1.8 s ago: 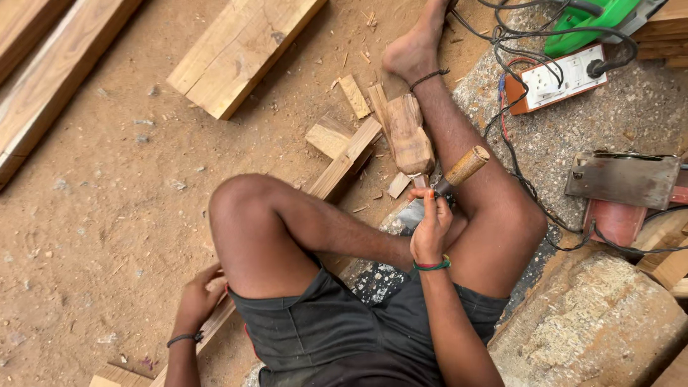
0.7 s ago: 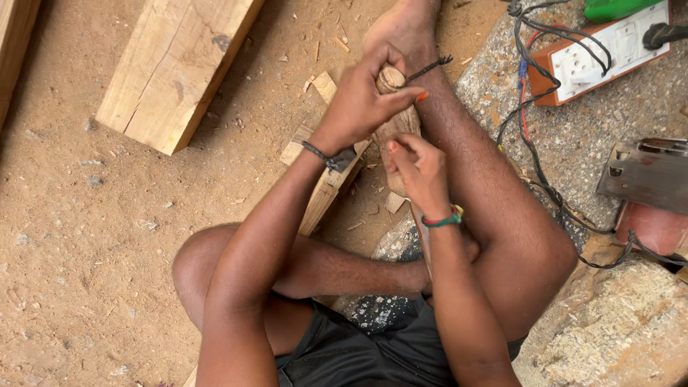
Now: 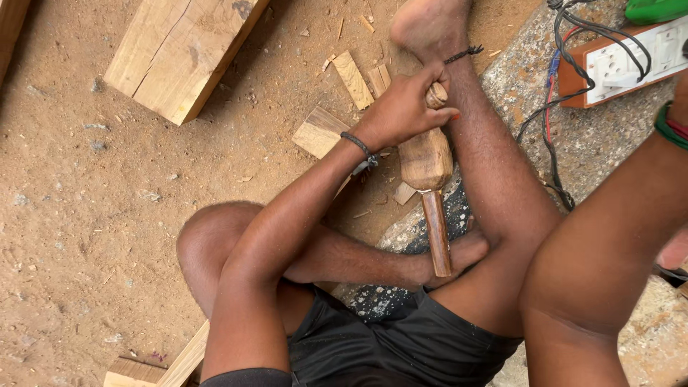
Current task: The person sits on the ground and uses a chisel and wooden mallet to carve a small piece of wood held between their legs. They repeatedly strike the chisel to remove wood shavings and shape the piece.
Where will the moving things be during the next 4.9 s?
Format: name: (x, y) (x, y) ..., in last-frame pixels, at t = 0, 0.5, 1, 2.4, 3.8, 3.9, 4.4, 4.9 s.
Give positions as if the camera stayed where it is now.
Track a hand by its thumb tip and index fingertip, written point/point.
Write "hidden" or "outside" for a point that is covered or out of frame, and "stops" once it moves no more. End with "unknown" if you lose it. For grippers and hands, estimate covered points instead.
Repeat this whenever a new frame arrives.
wooden-handled chisel: (435, 97) (430, 99) (404, 143) (389, 167) (362, 150) (361, 152) (297, 129) (288, 149)
wooden mallet: (427, 167) (427, 167) (427, 167) (429, 180) outside (497, 364) (622, 353) (644, 321)
left hand: (457, 116)/(446, 88) (452, 117)/(441, 81) (430, 156)/(412, 138) (420, 180)/(401, 166) (386, 168)/(375, 155) (383, 169)/(379, 144) (330, 148)/(303, 85) (344, 148)/(304, 137)
right hand: outside/(552, 6) (412, 1)/(397, 18) (432, 170)/(451, 158) (411, 179)/(454, 138) (511, 248)/(569, 261) (470, 237)/(547, 225) (528, 255)/(564, 238) (550, 245)/(561, 236)

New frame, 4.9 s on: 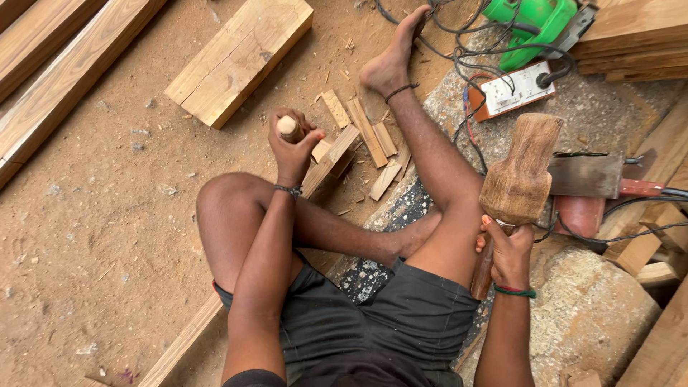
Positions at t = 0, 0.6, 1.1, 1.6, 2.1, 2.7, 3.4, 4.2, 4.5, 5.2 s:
wooden-handled chisel: (290, 129) (326, 141) (311, 182) (306, 170) (312, 172) (322, 157) (330, 156) (321, 154) hidden hidden
wooden mallet: (516, 188) (520, 185) (524, 186) (533, 189) (532, 185) (532, 177) (659, 292) (401, 167) (375, 163) (368, 167)
left hand: (328, 130)/(302, 123) (353, 140)/(328, 129) (336, 181)/(331, 171) (336, 169)/(324, 167) (340, 169)/(327, 168) (348, 155)/(336, 154) (354, 156)/(343, 153) (340, 163)/(333, 160) (336, 170)/(332, 167) (334, 179)/(336, 173)
right hand: (485, 216)/(493, 211) (489, 213)/(498, 207) (492, 215)/(503, 208) (497, 216)/(505, 210) (495, 213)/(507, 206) (457, 202)/(514, 182) (581, 262)/(554, 244) (425, 165)/(427, 135) (412, 170)/(416, 131) (391, 177)/(408, 128)

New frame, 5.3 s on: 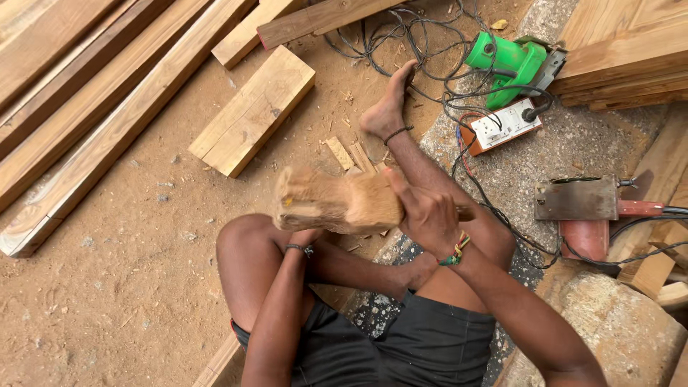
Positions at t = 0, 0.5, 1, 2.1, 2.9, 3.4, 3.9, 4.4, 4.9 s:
wooden-handled chisel: hidden (274, 192) (250, 178) (386, 185) (417, 180) (411, 176) (387, 154) (378, 152) (376, 153)
wooden mallet: (360, 202) (406, 178) (390, 213) (414, 237) stops
left hand: (334, 219)/(336, 214) (300, 184)/(292, 188) (277, 167)/(256, 163) (406, 187)/(396, 158) (426, 157)/(417, 155) (420, 149)/(411, 153) (391, 139)/(377, 136) (390, 151)/(382, 151) (397, 157)/(385, 159)
right hand: (394, 205)/(390, 169) (418, 214)/(440, 164) (410, 247)/(425, 213) (386, 208)/(387, 183) (404, 198)/(409, 180) (403, 198)/(407, 184) (391, 183)/(390, 168) (378, 187)/(380, 163) (409, 191)/(413, 182)

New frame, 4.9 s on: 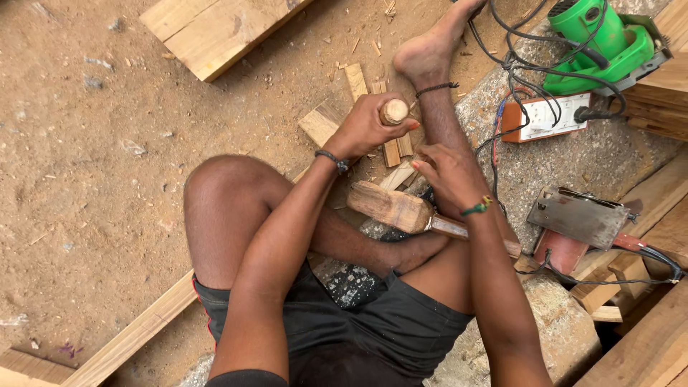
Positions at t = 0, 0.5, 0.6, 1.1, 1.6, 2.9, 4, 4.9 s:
wooden-handled chisel: (393, 112) (399, 125) (393, 122) (384, 120) (380, 121) outside (344, 44) (379, 105)
wooden mallet: (404, 211) (404, 211) (398, 205) (410, 223) (576, 223) (499, 213) (513, 195) (499, 190)
left hand: (418, 129)/(401, 122) (421, 138)/(405, 130) (417, 136)/(399, 129) (407, 134)/(392, 128) (401, 135)/(387, 129) (393, 1)/outside (372, 60)/(359, 44) (399, 123)/(388, 111)
right hand: (411, 163)/(417, 151) (399, 231)/(412, 182) (411, 237)/(413, 185) (430, 257)/(440, 200) (497, 274)/(535, 252) (469, 248)/(479, 245) (422, 23)/(487, 1) (468, 222)/(473, 217)

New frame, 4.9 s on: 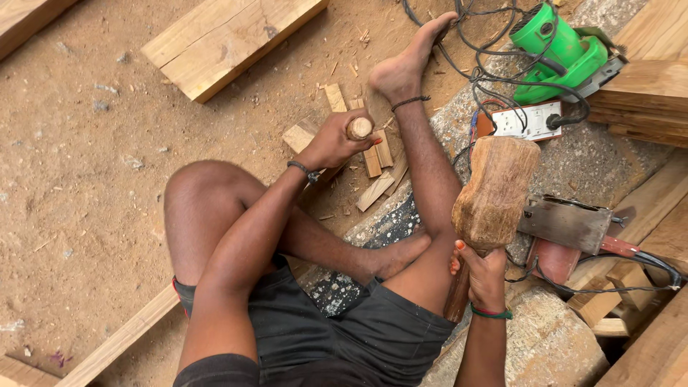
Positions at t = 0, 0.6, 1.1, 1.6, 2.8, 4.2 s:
wooden-handled chisel: (359, 129) (366, 131) (364, 134) (364, 128) (430, 245) (453, 252)
wooden mallet: (489, 210) (478, 208) (611, 257) (434, 161) (375, 192) (375, 192)
long narrow wooden plank: (167, 299) (167, 299) (167, 299) (167, 299) (167, 299) (193, 261)
left hand: (379, 145)/(369, 135) (383, 146)/(375, 136) (383, 147)/(372, 140) (380, 144)/(376, 131) (285, 233)/(253, 190) (198, 270)/(167, 254)
right hand: (457, 242)/(464, 238) (448, 243)/(456, 242) (539, 257)/(572, 244) (421, 194)/(480, 158) (411, 259)/(404, 256) (427, 258)/(421, 255)

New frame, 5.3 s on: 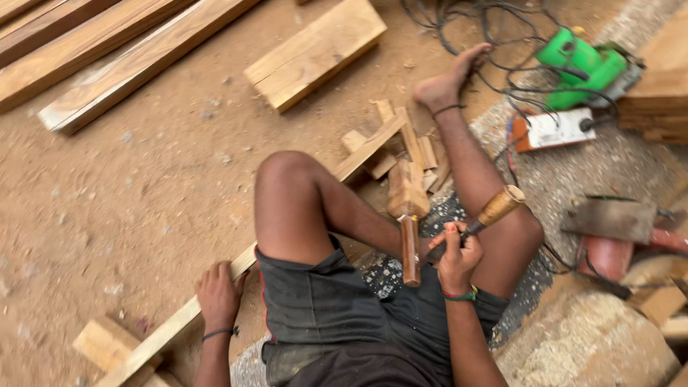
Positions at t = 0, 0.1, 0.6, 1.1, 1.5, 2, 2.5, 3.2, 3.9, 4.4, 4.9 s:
wooden-handled chisel: (476, 226) (468, 210) (445, 198) (417, 194) (367, 187) (402, 101) (412, 123) (410, 119) (407, 124) stops
wooden mallet: (407, 200) (407, 200) (407, 200) (407, 200) (407, 200) (417, 195) (419, 198) (602, 209) (612, 231) (641, 233) (668, 195)
long narrow wooden plank: (231, 271) (221, 280) (212, 279) (230, 269) stops
left hand: (246, 272)/(229, 261) (253, 261)/(236, 251) (261, 250)/(240, 240) (260, 202)/(250, 193) (381, 202)/(382, 179) (425, 117)/(414, 108) (424, 137)/(420, 126) stops
right hand: (449, 221)/(442, 222) (443, 217)/(437, 218) (421, 205)/(417, 206) (396, 197)/(390, 198) (368, 203)/(371, 187) (404, 237)/(430, 222) (415, 242)/(420, 229) (510, 230)/(531, 219) (513, 236)/(538, 230) (544, 222)/(577, 219) (659, 172)/outside

